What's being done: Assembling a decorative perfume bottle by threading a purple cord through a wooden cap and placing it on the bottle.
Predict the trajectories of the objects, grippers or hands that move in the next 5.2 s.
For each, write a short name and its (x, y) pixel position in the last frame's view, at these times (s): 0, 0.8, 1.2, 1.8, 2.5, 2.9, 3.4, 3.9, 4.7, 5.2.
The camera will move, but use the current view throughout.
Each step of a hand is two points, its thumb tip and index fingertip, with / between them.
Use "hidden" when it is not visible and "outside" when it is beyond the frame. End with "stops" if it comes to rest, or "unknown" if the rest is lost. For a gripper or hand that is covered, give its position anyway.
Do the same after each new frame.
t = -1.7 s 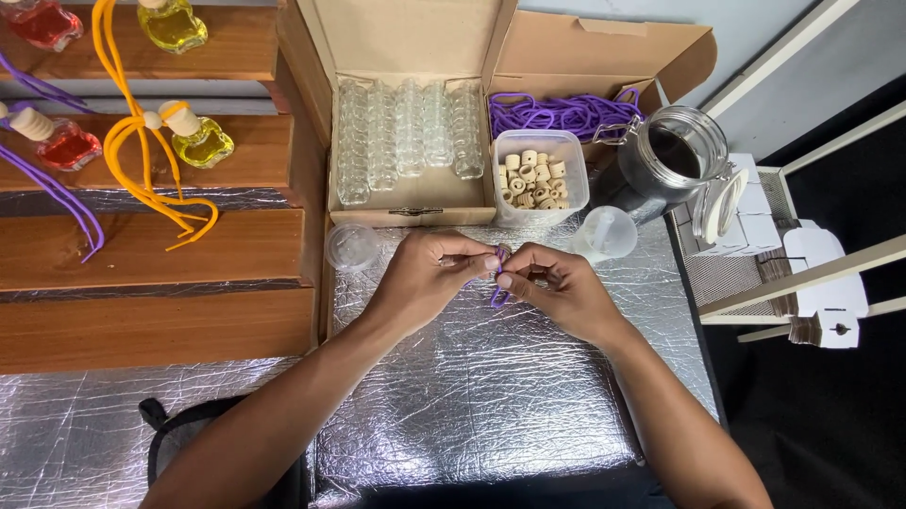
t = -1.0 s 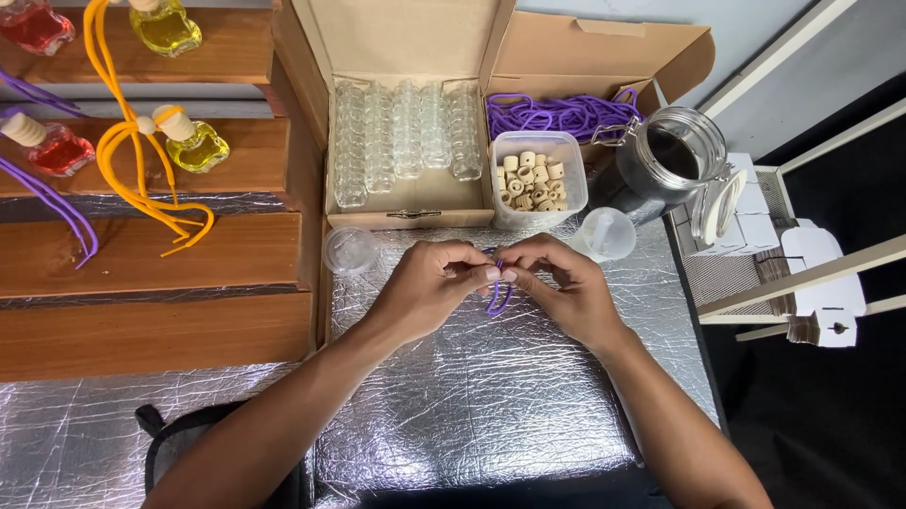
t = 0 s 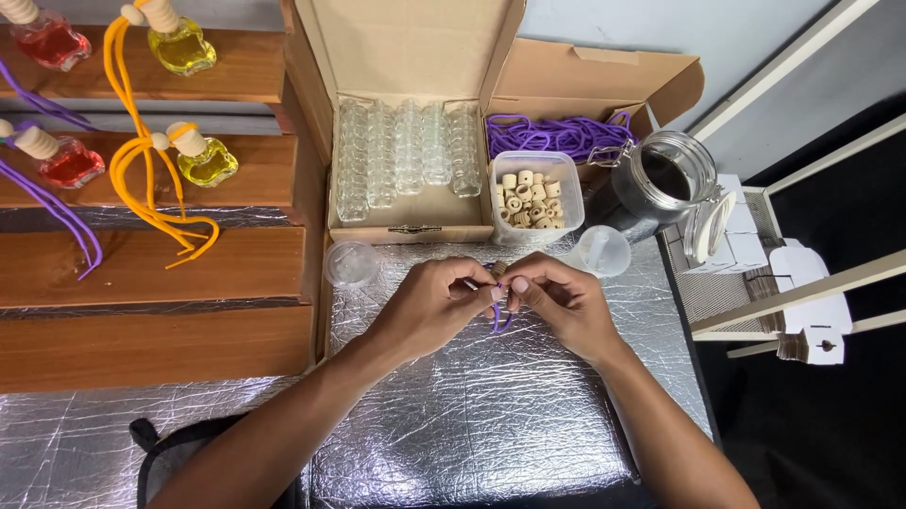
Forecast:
right hand: (516, 284)/(500, 281) (508, 283)/(504, 285) (521, 279)/(517, 283) (521, 277)/(509, 273) (509, 291)/(507, 296) (513, 287)/(511, 290) (523, 281)/(519, 284) (562, 221)/(557, 211) (550, 204)/(555, 190) (526, 280)/(521, 256)

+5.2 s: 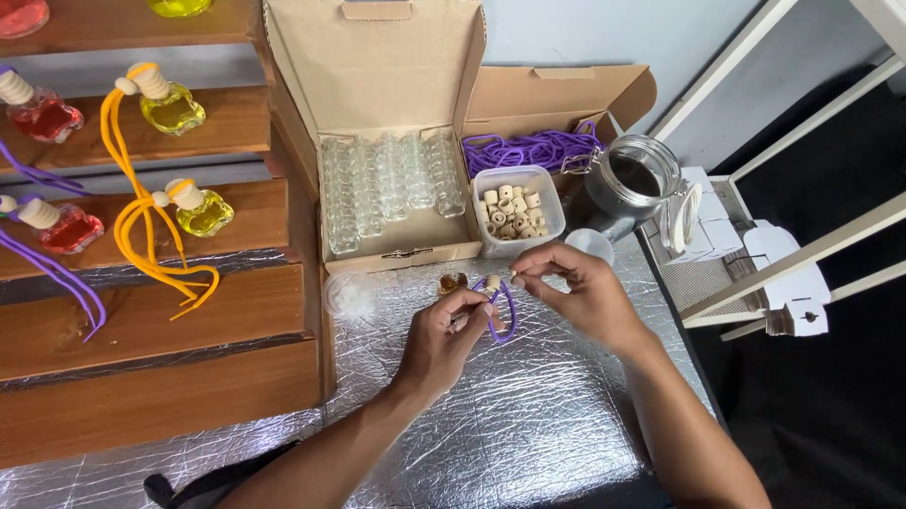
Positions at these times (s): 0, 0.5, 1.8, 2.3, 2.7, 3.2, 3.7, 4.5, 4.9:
purple cord: (504, 312) (502, 309) (502, 308) (501, 311) (500, 310) (498, 312) (497, 316) (508, 297) (478, 292)
small wooden bead: (515, 276) (507, 283) (515, 269) (513, 273) (517, 267) (503, 294) (495, 306) (529, 275) hidden
left hand: (492, 311)/(497, 319) (491, 310)/(496, 311) (493, 307)/(499, 314) (493, 305)/(497, 312) (491, 310)/(496, 314) (496, 316)/(501, 320) (495, 318)/(501, 322) (485, 316)/(498, 312) (489, 314)/(516, 311)
right hand: (520, 287)/(512, 265) (514, 302)/(508, 278) (521, 276)/(507, 257) (516, 283)/(506, 265) (522, 269)/(509, 264) (505, 301)/(495, 286) (502, 311)/(494, 280) (536, 268)/(530, 267) (508, 310)/(500, 306)

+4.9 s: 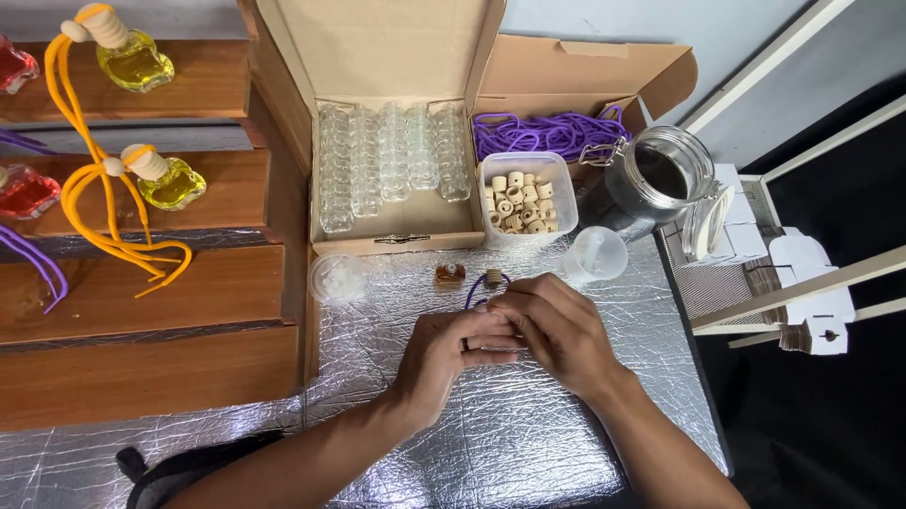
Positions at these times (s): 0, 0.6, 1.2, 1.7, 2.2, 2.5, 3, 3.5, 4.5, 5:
purple cord: (474, 290) (477, 276) (484, 298) (511, 310) (499, 348) (500, 344) (506, 345) (507, 350) (471, 354) (488, 354)
wooden bottle cap: (493, 279) (493, 279) (497, 269) (504, 258) (500, 270) (500, 268) (522, 265) (494, 286) (495, 272) (509, 269)
small wooden bead: hidden hidden hidden hidden (495, 292) (498, 290) (513, 277) (508, 291) (493, 289) (504, 283)
left hand: (484, 316)/(514, 314) (474, 296)/(497, 308) (491, 312)/(512, 327) (516, 351)/(528, 367) (506, 322)/(515, 324) (507, 331)/(520, 337) (513, 345)/(524, 353) (485, 306)/(491, 289) (494, 311)/(496, 316) (510, 320)/(520, 330)
right hand: (505, 312)/(497, 308) (487, 336)/(478, 335) (497, 299)/(482, 298) (516, 283)/(492, 277) (500, 291)/(488, 293) (501, 292)/(488, 294) (520, 282)/(507, 278) (495, 301)/(507, 279) (496, 290)/(479, 286) (508, 282)/(488, 288)

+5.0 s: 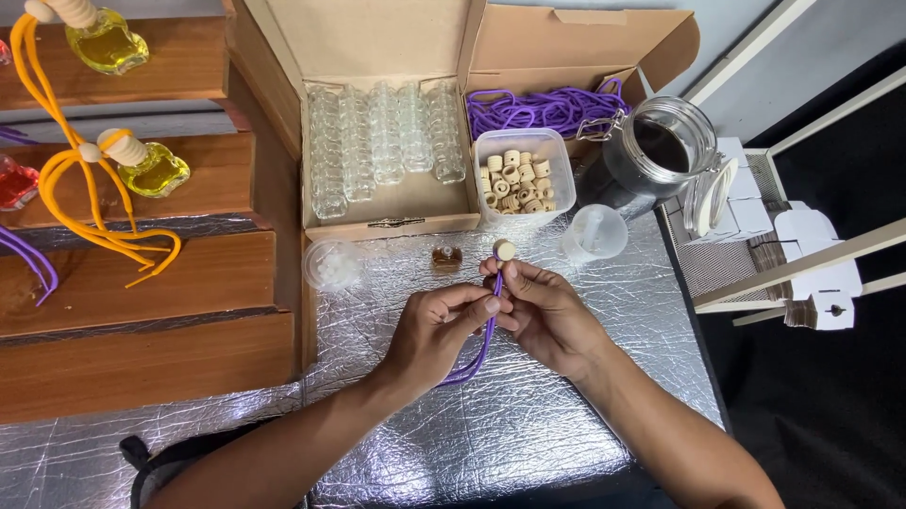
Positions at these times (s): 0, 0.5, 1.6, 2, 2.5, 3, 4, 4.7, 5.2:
purple cord: (484, 336) (479, 333) (486, 311) (492, 306) (480, 312) (490, 308) (503, 271) (452, 263) (469, 254)
wooden bottle cap: (504, 250) (493, 247) (499, 241) (503, 243) (504, 239) (519, 238) (538, 237) (500, 255) (521, 238)
small wooden bead: (500, 264) (496, 261) (502, 255) (506, 257) (502, 254) (512, 251) (530, 253) (485, 252) (506, 241)
left hand: (504, 301)/(516, 311) (494, 298)/(506, 310) (502, 302)/(506, 304) (505, 309)/(511, 311) (498, 299)/(502, 305) (498, 300)/(509, 308) (485, 288)/(496, 300) (414, 280)/(434, 243) (433, 276)/(432, 264)
right hand: (504, 263)/(483, 270) (499, 264)/(480, 271) (503, 261)/(488, 265) (506, 263)/(489, 264) (504, 264)/(486, 262) (516, 256)/(495, 254) (532, 247)/(507, 226) (502, 253)/(492, 237) (523, 242)/(516, 221)

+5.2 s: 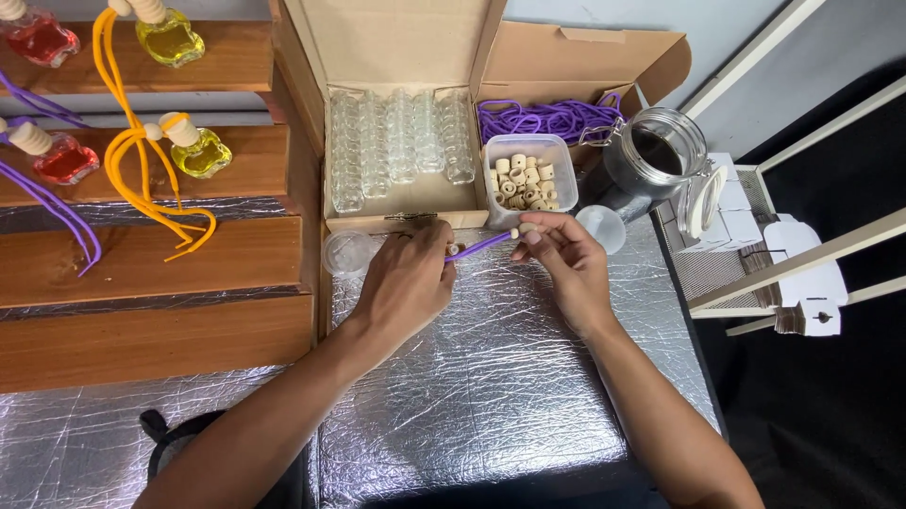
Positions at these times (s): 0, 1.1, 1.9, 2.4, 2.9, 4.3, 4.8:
purple cord: (478, 246) (464, 254) (438, 256) stops
wooden bottle cap: (528, 230) (525, 232) (508, 244) stops
small wooden bead: (514, 233) (511, 230) (495, 244) stops
small amber perfume bottle: (454, 250) (489, 264) (497, 287) (494, 276) stops
left hand: (444, 266)/(444, 255) (477, 284)/(495, 261) (497, 307)/(497, 293) (498, 286)/(502, 276) (482, 266)/(501, 259) (491, 281)/(505, 259) (494, 275)/(500, 255)
right hand: (530, 234)/(523, 215) (520, 237)/(523, 218) (510, 244)/(507, 226) (507, 247)/(497, 227) (512, 253)/(499, 228) stops

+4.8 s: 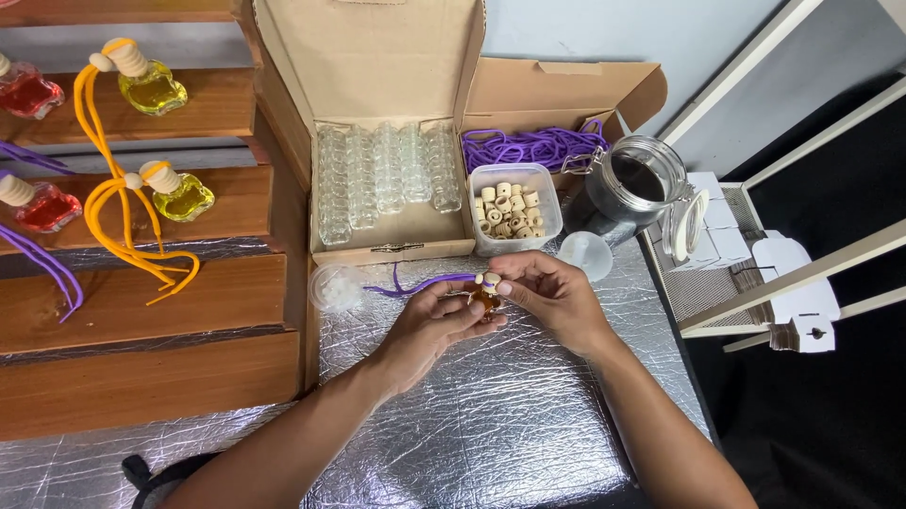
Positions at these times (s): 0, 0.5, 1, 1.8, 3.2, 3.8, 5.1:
purple cord: (420, 286) (420, 285) (420, 285) (420, 282) (423, 286) (423, 291) (443, 285)
small wooden bead: (478, 279) (480, 276) (479, 277) (480, 278) (482, 281) (475, 299) (494, 292)
right hand: (498, 286)/(491, 258) (502, 286)/(495, 261) (499, 286)/(495, 260) (496, 287)/(493, 260) (501, 289)/(495, 267) (498, 303)/(479, 276) (502, 300)/(490, 284)

